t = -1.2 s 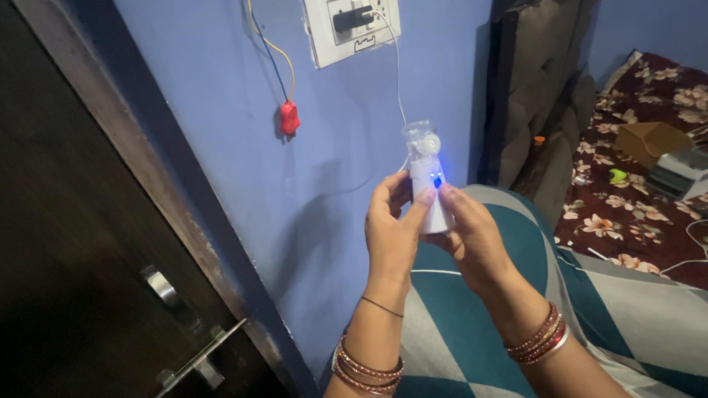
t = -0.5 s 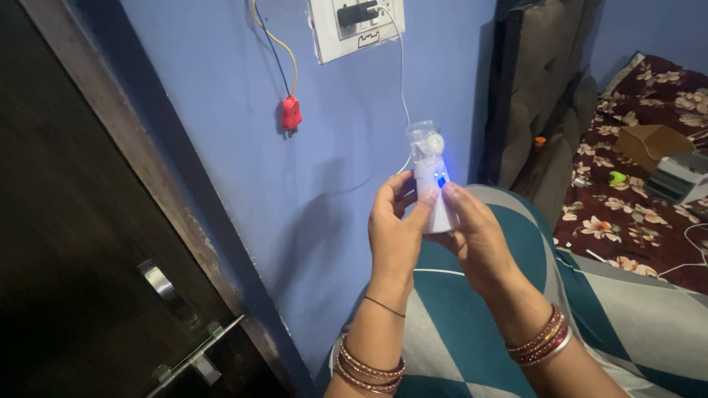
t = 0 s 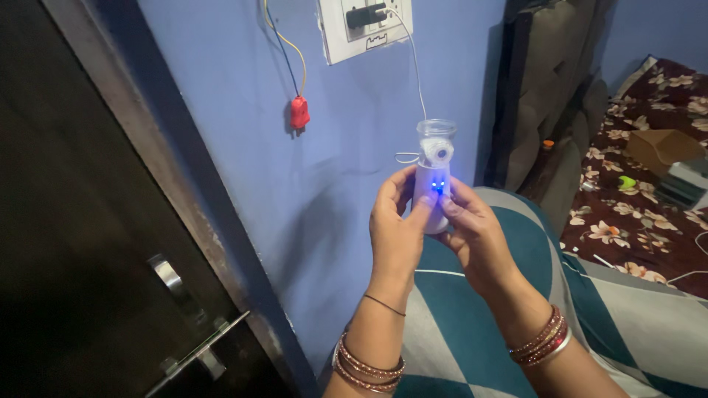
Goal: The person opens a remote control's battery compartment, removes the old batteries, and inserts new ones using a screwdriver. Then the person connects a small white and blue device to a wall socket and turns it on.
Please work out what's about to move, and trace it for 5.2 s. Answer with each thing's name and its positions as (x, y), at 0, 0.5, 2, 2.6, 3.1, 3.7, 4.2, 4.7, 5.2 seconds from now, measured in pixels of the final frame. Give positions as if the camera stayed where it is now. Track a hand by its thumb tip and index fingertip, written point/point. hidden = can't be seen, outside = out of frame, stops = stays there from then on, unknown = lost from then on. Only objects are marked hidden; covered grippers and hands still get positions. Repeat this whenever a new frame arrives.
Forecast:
white and blue handheld nebulizer: (434, 178) (436, 179) (413, 181) (403, 183) (408, 181) (419, 171) (425, 173) (425, 172) (421, 165)
right hand: (447, 197)/(429, 175) (448, 197)/(431, 173) (425, 204)/(432, 166) (424, 208)/(429, 171) (425, 207)/(433, 168) (436, 198)/(434, 171) (446, 196)/(430, 179) (450, 194)/(429, 184) (430, 202)/(425, 175)

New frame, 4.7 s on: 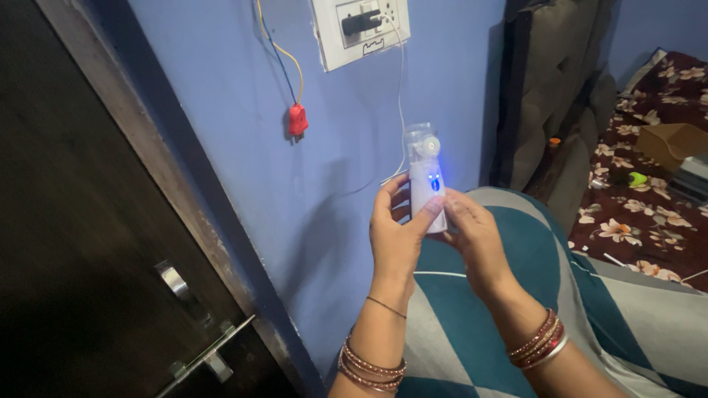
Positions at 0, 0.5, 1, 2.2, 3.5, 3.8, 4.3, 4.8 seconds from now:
white and blue handheld nebulizer: (427, 179) (422, 173) (415, 175) (414, 170) stops
left hand: (438, 202)/(409, 177) (425, 192)/(410, 170) (412, 185)/(404, 170) (418, 186)/(400, 166) (419, 179)/(397, 168) stops
right hand: (452, 200)/(431, 191) (432, 209)/(427, 182) (420, 212)/(423, 183) (429, 203)/(416, 178) (427, 200)/(412, 182) (426, 201)/(418, 179) (425, 205)/(421, 177) (428, 200)/(417, 179)

